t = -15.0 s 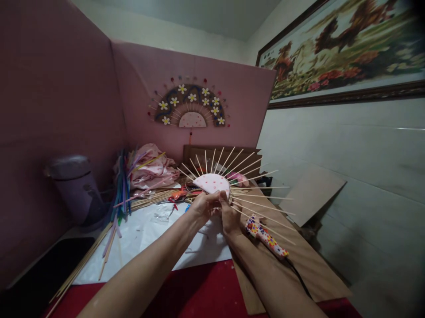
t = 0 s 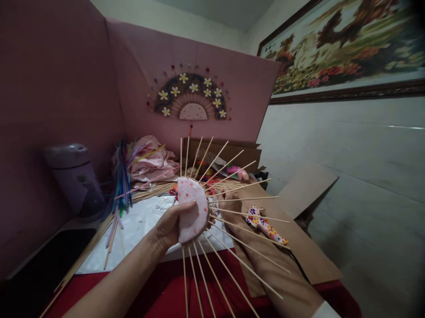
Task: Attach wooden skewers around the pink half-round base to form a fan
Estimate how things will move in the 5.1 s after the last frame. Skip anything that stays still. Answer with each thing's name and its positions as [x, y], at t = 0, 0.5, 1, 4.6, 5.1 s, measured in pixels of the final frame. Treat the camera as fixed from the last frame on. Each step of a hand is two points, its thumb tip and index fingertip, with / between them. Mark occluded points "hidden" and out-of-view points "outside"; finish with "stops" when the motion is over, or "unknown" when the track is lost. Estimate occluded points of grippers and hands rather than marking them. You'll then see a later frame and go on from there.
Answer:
pink half-round fan base with wooden skewers: [193, 209] [184, 201] [175, 196] [188, 215] [184, 214]
left hand: [196, 206]/[203, 205] [188, 198]/[191, 195] [180, 194]/[182, 189] [191, 200]/[194, 201] [189, 200]/[190, 200]
right hand: [256, 252]/[250, 224] [257, 240]/[244, 221] [235, 181]/[235, 188] unknown

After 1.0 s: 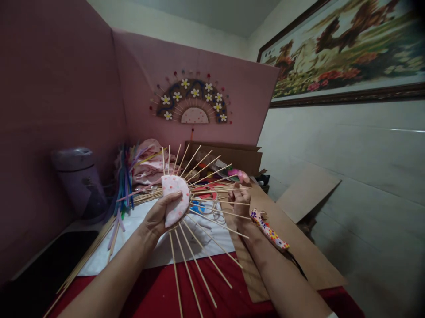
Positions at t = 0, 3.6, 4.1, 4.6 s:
pink half-round fan base with wooden skewers: [177, 199] [189, 217] [186, 217] [182, 216]
left hand: [182, 196]/[183, 191] [193, 202]/[196, 203] [190, 203]/[192, 203] [189, 203]/[190, 203]

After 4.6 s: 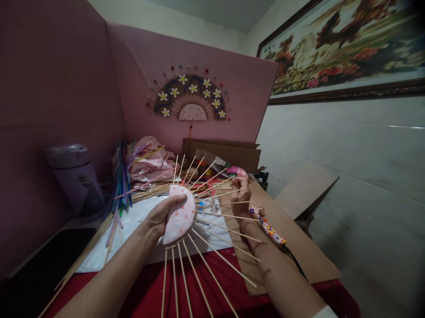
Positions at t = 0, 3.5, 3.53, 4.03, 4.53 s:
pink half-round fan base with wooden skewers: [180, 213] [210, 183] [211, 182] [226, 191] [231, 190]
beige twine: [214, 205] [205, 220] [205, 220] [210, 214] [211, 215]
left hand: [187, 200]/[188, 200] [203, 176]/[203, 175] [206, 178]/[206, 175] [205, 204]/[204, 196] [206, 199]/[204, 203]
right hand: [234, 186]/[236, 178] [215, 184]/[207, 180] [218, 182]/[210, 179] [231, 179]/[223, 178] [236, 177]/[230, 177]

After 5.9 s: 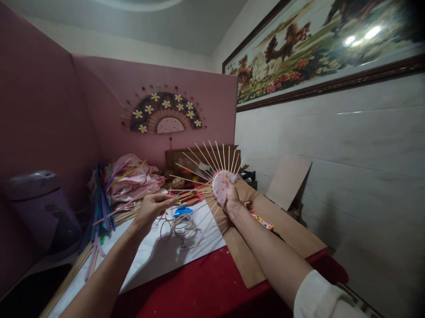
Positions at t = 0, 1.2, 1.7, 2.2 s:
beige twine: [180, 226] [182, 205] [169, 221] [170, 225]
left hand: [177, 199]/[178, 201] [191, 217]/[194, 222] [201, 229]/[201, 237] [205, 233]/[203, 241]

